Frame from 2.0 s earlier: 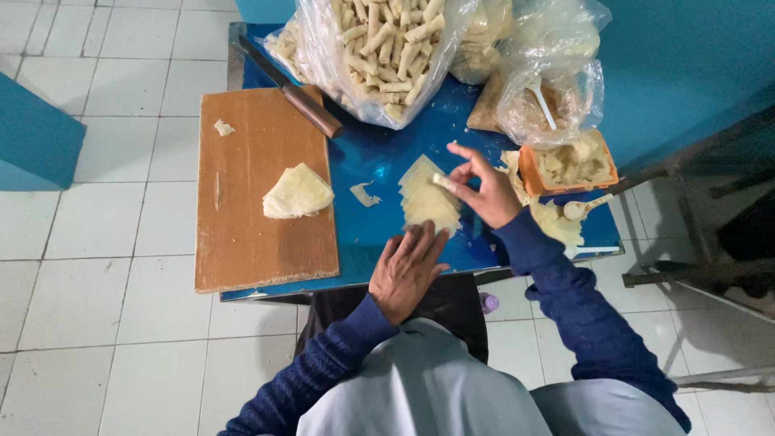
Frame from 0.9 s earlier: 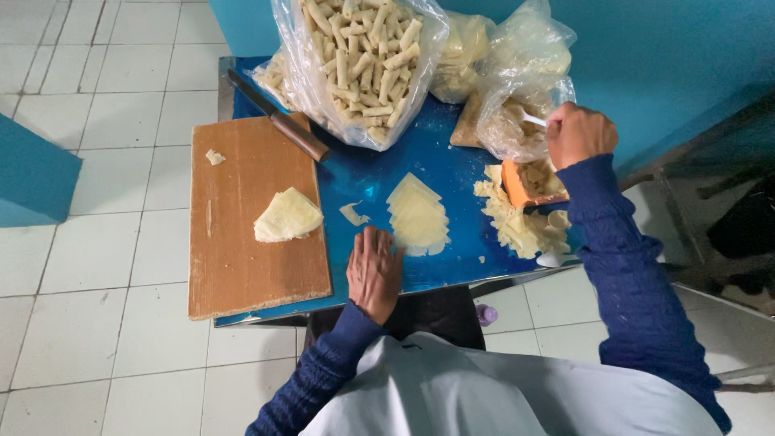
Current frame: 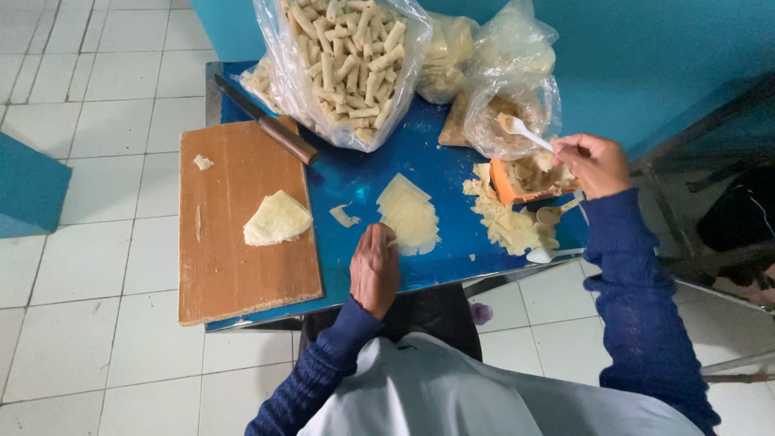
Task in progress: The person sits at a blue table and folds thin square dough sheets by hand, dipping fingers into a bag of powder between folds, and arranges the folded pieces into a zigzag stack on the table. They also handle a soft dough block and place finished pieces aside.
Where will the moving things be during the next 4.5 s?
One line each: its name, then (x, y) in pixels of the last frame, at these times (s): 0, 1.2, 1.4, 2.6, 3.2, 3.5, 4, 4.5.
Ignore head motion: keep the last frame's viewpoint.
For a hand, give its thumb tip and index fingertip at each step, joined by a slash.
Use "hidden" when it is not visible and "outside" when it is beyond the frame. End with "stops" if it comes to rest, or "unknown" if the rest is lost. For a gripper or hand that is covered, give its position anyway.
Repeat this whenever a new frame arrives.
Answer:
white plastic spoon: (528, 134) (441, 241) (434, 244) (527, 126) stops
left hand: (389, 245)/(388, 240) (405, 244)/(397, 227) (402, 243)/(395, 225) (408, 260)/(409, 233) (414, 255)/(411, 235) (407, 231)/(406, 230) (414, 237)/(409, 233) (410, 226)/(406, 225)
right hand: (554, 147)/(551, 145) (483, 254)/(476, 244) (474, 258)/(465, 247) (442, 245)/(436, 238) (430, 231)/(432, 227) (425, 231)/(422, 223) (419, 239)/(419, 230) (423, 236)/(417, 228)

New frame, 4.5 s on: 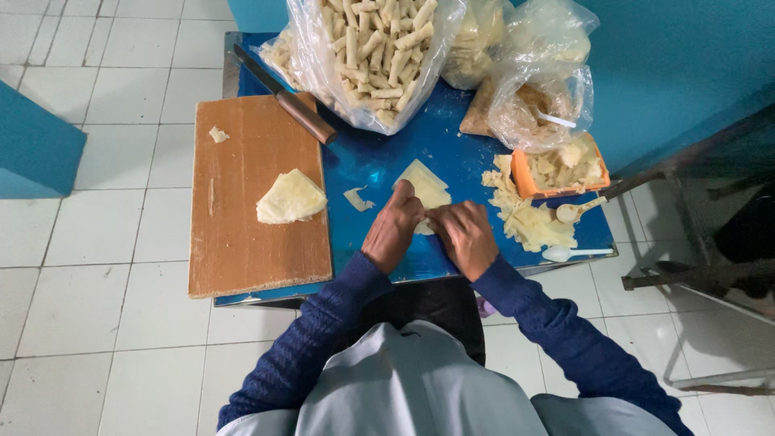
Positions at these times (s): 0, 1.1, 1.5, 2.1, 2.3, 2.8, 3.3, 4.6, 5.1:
white plastic spoon: (552, 117) (552, 117) (548, 119) (543, 121) (555, 113) (542, 105) (500, 182) (438, 219) (549, 111)
thin dough sheet: (426, 217) (430, 185) hidden hidden hidden hidden hidden hidden hidden
left hand: (422, 214)/(418, 213) (432, 256)/(436, 228) (434, 254)/(436, 226) (428, 253)/(432, 226) (425, 251)/(431, 228) (407, 226)/(395, 214) (405, 219)/(402, 220) (408, 219)/(404, 204) (418, 226)/(411, 208)
right hand: (434, 225)/(429, 216) (435, 189)/(434, 149) (470, 5)/outside (557, 120)/(559, 120) (561, 113)/(567, 115) (550, 105)/(555, 102) (535, 201)/(525, 194) (474, 232)/(466, 221) (570, 130)/(570, 126)

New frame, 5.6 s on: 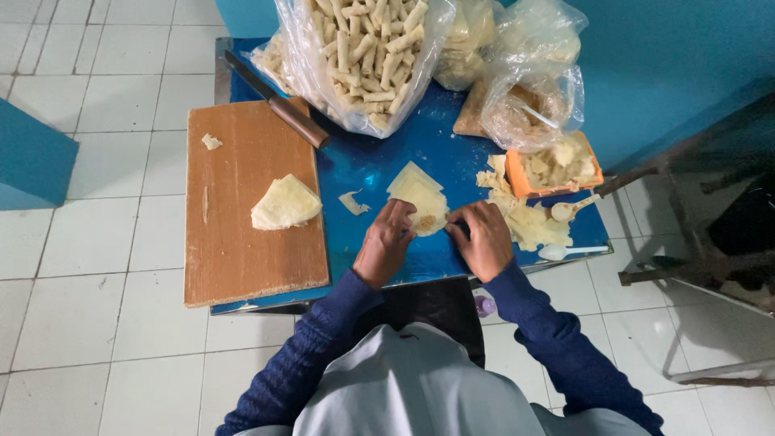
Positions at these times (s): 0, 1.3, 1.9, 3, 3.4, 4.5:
thin dough sheet: (426, 217) (423, 217) (419, 220) (419, 213) (417, 207) (421, 186)
left hand: (413, 236)/(414, 212) (413, 222)/(415, 217) (417, 226)/(415, 218) (416, 214)/(413, 209) (412, 216)/(407, 204) (421, 244)/(425, 217)
right hand: (449, 226)/(453, 218) (438, 215)/(434, 207) (429, 222)/(428, 212) (430, 212)/(428, 205) (441, 218)/(428, 196) (439, 192)/(435, 144)

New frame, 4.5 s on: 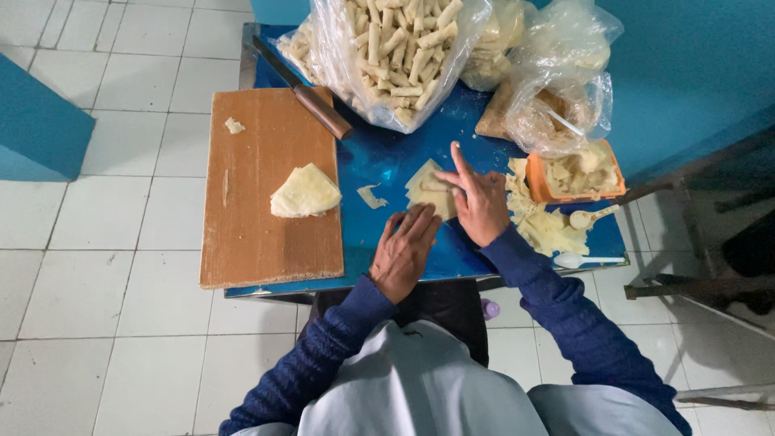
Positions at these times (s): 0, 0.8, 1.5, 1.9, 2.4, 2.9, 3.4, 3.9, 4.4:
white plastic spoon: (562, 120) (562, 120) (552, 115) (563, 113) (570, 118) (471, 205) (463, 209) (478, 189) (555, 128)
left hand: (432, 242)/(438, 215) (439, 242)/(437, 208) (428, 233)/(428, 210) (412, 217)/(401, 201) (409, 209)/(408, 205) (415, 206)/(414, 205) (414, 208)/(412, 202) (418, 206)/(415, 198) (424, 213)/(424, 201)
right hand: (454, 192)/(454, 144) (481, 139)/(457, 144) (560, 114)/(566, 116) (575, 113)/(575, 118) (588, 123)/(590, 121) (493, 211)/(491, 207) (481, 222)/(477, 209) (511, 206)/(507, 198) (543, 153)/(536, 141)

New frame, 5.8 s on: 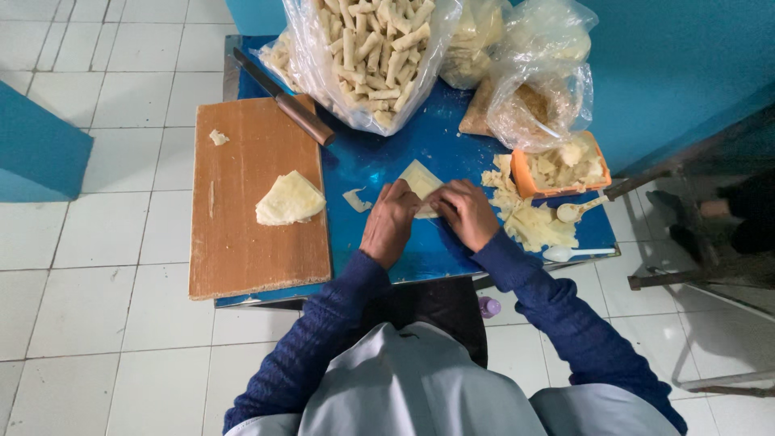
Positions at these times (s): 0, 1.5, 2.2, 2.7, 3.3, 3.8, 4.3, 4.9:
white plastic spoon: (541, 125) (541, 125) (541, 125) (540, 124) (539, 123) (563, 111) (557, 114) (554, 115)
thin dough sheet: (425, 202) (422, 195) (426, 173) hidden hidden hidden hidden hidden
left hand: (417, 205)/(417, 207) (413, 220)/(417, 203) (431, 234)/(433, 206) (432, 233)/(433, 204) (428, 234)/(436, 206) (427, 235)/(435, 207) (419, 227)/(416, 197) (411, 225)/(403, 202)
right hand: (432, 203)/(432, 199) (439, 197)/(425, 172) (427, 175)/(420, 137) outside (546, 126)/(553, 127) (572, 108)/(576, 108) (576, 118)/(575, 112) (519, 145)/(519, 142)

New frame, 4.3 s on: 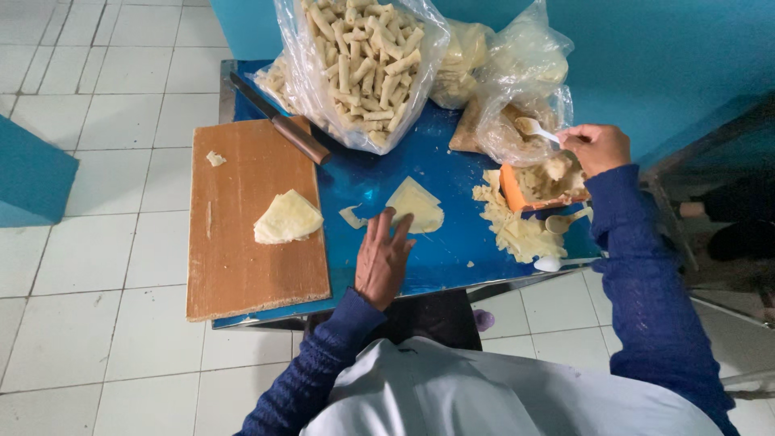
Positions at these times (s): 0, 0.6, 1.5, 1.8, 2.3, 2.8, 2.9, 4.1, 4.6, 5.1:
white plastic spoon: (540, 131) (537, 132) (531, 133) (517, 157) (435, 212) (438, 214) (465, 185) (536, 138) stops
left hand: (412, 242)/(408, 213) (405, 241)/(396, 218) (393, 229)/(386, 221) (393, 229)/(384, 222) (399, 221)/(395, 221) (402, 224)/(398, 214) (404, 220)/(400, 211) (413, 232)/(412, 210) (415, 235)/(413, 212) (419, 242)/(414, 211)
right hand: (557, 135)/(557, 129) (505, 161)/(506, 158) (546, 136)/(545, 131) (545, 166)/(535, 158) (458, 211)/(455, 207) (469, 217)/(462, 211) (502, 195)/(498, 191) (444, 215)/(442, 205) (444, 232)/(437, 197) (436, 223)/(429, 214)

